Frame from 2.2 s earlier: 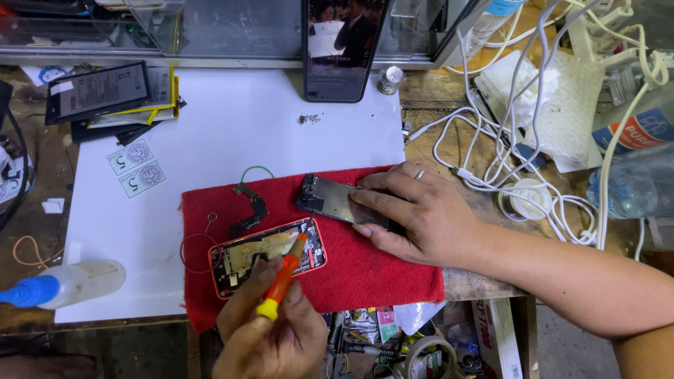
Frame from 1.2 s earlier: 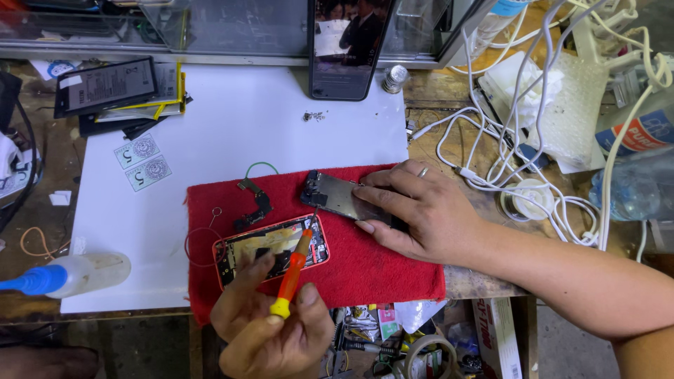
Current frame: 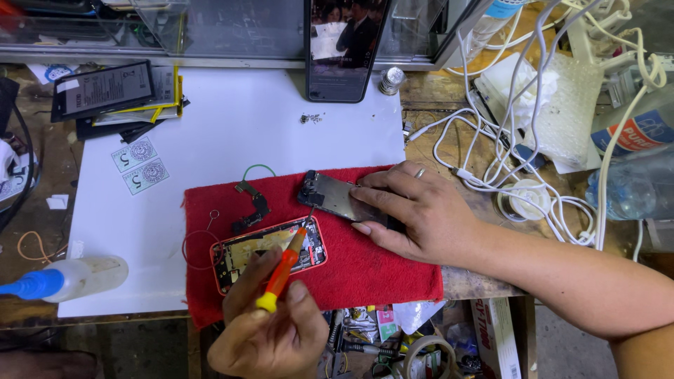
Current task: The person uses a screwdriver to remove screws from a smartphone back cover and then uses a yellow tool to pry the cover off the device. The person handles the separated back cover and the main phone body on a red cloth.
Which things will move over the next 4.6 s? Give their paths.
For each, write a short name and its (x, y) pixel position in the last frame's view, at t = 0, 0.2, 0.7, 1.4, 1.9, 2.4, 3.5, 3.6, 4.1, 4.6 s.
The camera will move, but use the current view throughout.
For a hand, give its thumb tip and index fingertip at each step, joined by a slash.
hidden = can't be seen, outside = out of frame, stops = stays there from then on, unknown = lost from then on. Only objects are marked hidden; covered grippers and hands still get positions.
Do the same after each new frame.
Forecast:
orange screwdriver with yellow cap: (282, 271) (270, 275) (242, 287) (247, 287) (251, 287) (254, 285) (179, 250) (225, 242) (254, 294) (256, 298)
phone screen panel with metal backplate: (344, 200) (343, 202) (344, 203) (347, 209) (355, 216) (361, 180) (363, 179) (366, 175) (364, 190) (361, 193)
left hand: (292, 280)/(253, 301) (276, 276)/(233, 296) (243, 286)/(199, 311) (243, 286)/(199, 302) (245, 282)/(207, 301) (252, 280)/(208, 299) (209, 248)/(181, 213) (248, 256)/(231, 224) (235, 310)/(245, 284) (231, 314)/(247, 276)
right hand: (365, 231)/(359, 194) (364, 233)/(358, 195) (359, 239)/(355, 180) (383, 186)/(359, 170) (377, 216)/(359, 181) (378, 193)/(367, 170) (376, 198)/(358, 162) (379, 196)/(362, 157) (376, 206)/(356, 175) (374, 207)/(354, 181)

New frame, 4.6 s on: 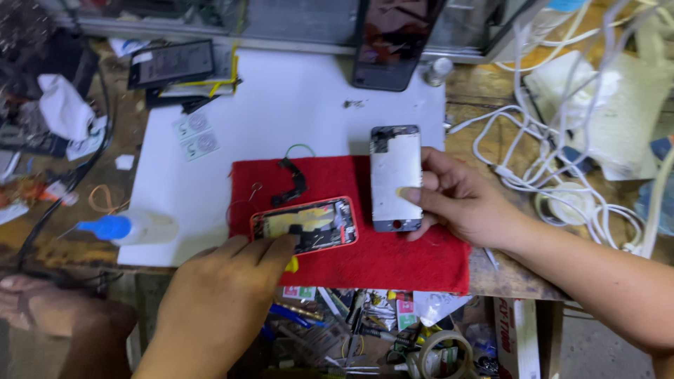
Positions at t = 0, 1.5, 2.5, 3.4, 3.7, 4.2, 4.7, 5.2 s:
orange screwdriver with yellow cap: (290, 263) (386, 233) (386, 262) (388, 259) (395, 270) (393, 268) (398, 270) (293, 220)
phone screen panel with metal backplate: (396, 178) (390, 178) (388, 179) (388, 181) (387, 180) (387, 180) (398, 174) (383, 172)
left hand: (267, 274)/(283, 242) (390, 238)/(390, 220) (376, 250)/(391, 225) (375, 253)/(390, 229) (378, 257)/(390, 233) (380, 245)/(390, 226) (383, 243)/(394, 220) (337, 209)/(337, 200)
right hand: (408, 192)/(390, 165) (408, 191)/(385, 168) (405, 192)/(382, 165) (404, 195)/(382, 167) (402, 193)/(382, 170) (402, 198)/(386, 171) (416, 186)/(394, 164) (419, 177)/(437, 166)

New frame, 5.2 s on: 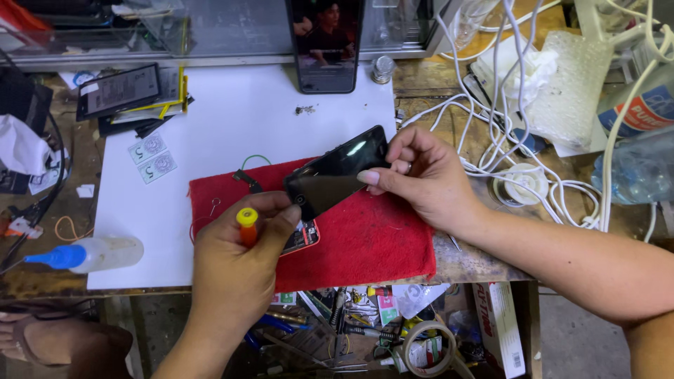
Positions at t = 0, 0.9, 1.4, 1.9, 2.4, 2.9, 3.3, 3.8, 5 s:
orange screwdriver with yellow cap: (247, 228) (255, 227) (251, 225) (255, 229) (254, 231) (250, 235) (306, 284) (319, 288) (301, 284)
phone screen panel with metal backplate: (337, 173) (343, 175) (343, 177) (341, 177) (343, 179) (343, 178) (335, 189) (333, 192) (339, 193)
left hand: (291, 214)/(292, 205) (301, 217)/(301, 207) (303, 221)/(296, 218) (304, 222)/(299, 222) (307, 224)/(302, 222) (307, 228)/(301, 223) (312, 257)/(317, 233) (314, 267)/(323, 239) (312, 259)/(310, 232)
right hand: (376, 175)/(393, 162) (379, 176)/(400, 164) (378, 176)/(399, 164) (380, 176)/(399, 164) (379, 177)/(398, 165) (374, 181)/(396, 167) (388, 168)/(368, 163) (354, 209)/(349, 181) (355, 212)/(340, 182)

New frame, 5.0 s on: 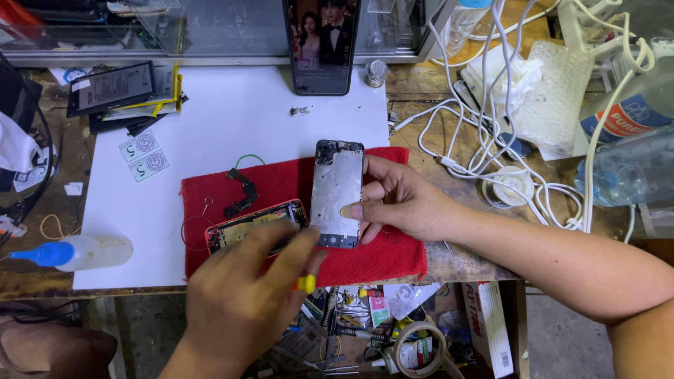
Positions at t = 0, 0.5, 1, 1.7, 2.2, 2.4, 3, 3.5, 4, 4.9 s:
orange screwdriver with yellow cap: (302, 283) (218, 315) (179, 326) hidden hidden hidden (221, 267) (233, 259) (232, 264) (189, 245)
phone screen panel with metal backplate: (337, 194) (343, 192) (350, 195) (350, 195) (352, 194) (351, 194) (351, 191) (350, 188) (351, 194) (351, 187)
small black phone speaker module: hidden (261, 245) (261, 245) (261, 245) (261, 245) (261, 245) (261, 245) (261, 245) (252, 239) (235, 228)
left hand: (312, 258)/(311, 231) (243, 280)/(234, 262) (223, 295)/(210, 290) (46, 256)/(53, 255) (82, 288)/(90, 287) (190, 321)/(189, 319) (227, 264)/(239, 232) (241, 266)/(245, 230) (252, 262)/(246, 237) (230, 240)/(231, 218)
right hand: (353, 212)/(337, 184) (359, 202)/(341, 183) (365, 204)/(344, 181) (365, 203)/(345, 184) (366, 204)/(345, 179) (365, 205)/(344, 181) (366, 200)/(345, 174) (364, 197)/(344, 171) (366, 203)/(346, 180) (367, 198)/(345, 168)

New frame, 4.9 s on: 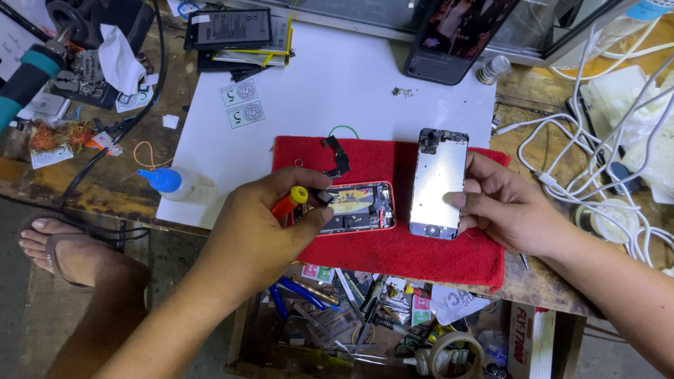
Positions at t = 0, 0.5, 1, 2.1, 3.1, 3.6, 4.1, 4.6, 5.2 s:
orange screwdriver with yellow cap: (286, 204) (304, 207) (308, 227) (303, 215) (305, 225) (293, 216) (290, 219) (285, 216) (298, 240)
small black phone speaker module: (323, 198) (339, 197) (345, 206) stops
left hand: (327, 209)/(329, 187) (333, 207)/(323, 190) (312, 231)/(320, 216) (313, 214)/(313, 196) (334, 219)/(331, 208) (323, 213)/(333, 208) (322, 217)/(334, 210) (323, 213)/(328, 207) (342, 231)/(325, 201)
right hand: (455, 199)/(435, 163) (452, 198)/(433, 168) (452, 198)/(432, 167) (454, 205)/(434, 180) (453, 204)/(431, 177) (454, 204)/(431, 177) (453, 204)/(432, 180) (449, 203)/(428, 178) (447, 205)/(426, 179)

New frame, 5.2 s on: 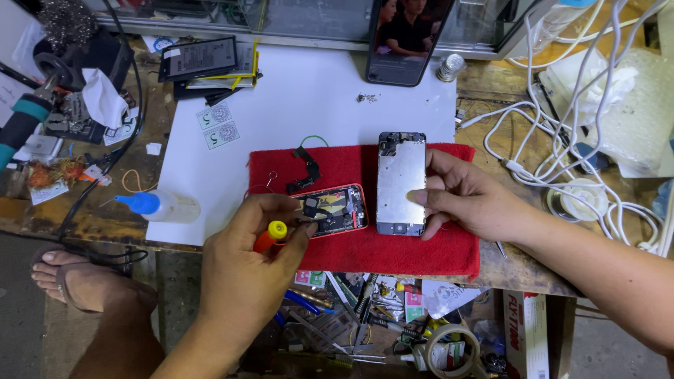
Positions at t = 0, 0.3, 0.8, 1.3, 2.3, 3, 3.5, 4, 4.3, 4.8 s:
orange screwdriver with yellow cap: (268, 238) (266, 241) (307, 236) (338, 231) (351, 235) (366, 242) (368, 242) (369, 244) (383, 265) (384, 264)
left hand: (309, 227)/(292, 200) (307, 230)/(299, 220) (345, 232)/(341, 223) (368, 226)/(365, 218) (378, 230)/(378, 213) (381, 234)/(386, 214) (392, 232)/(394, 217) (391, 235)/(393, 212) (376, 259)/(399, 228) (378, 251)/(398, 225)

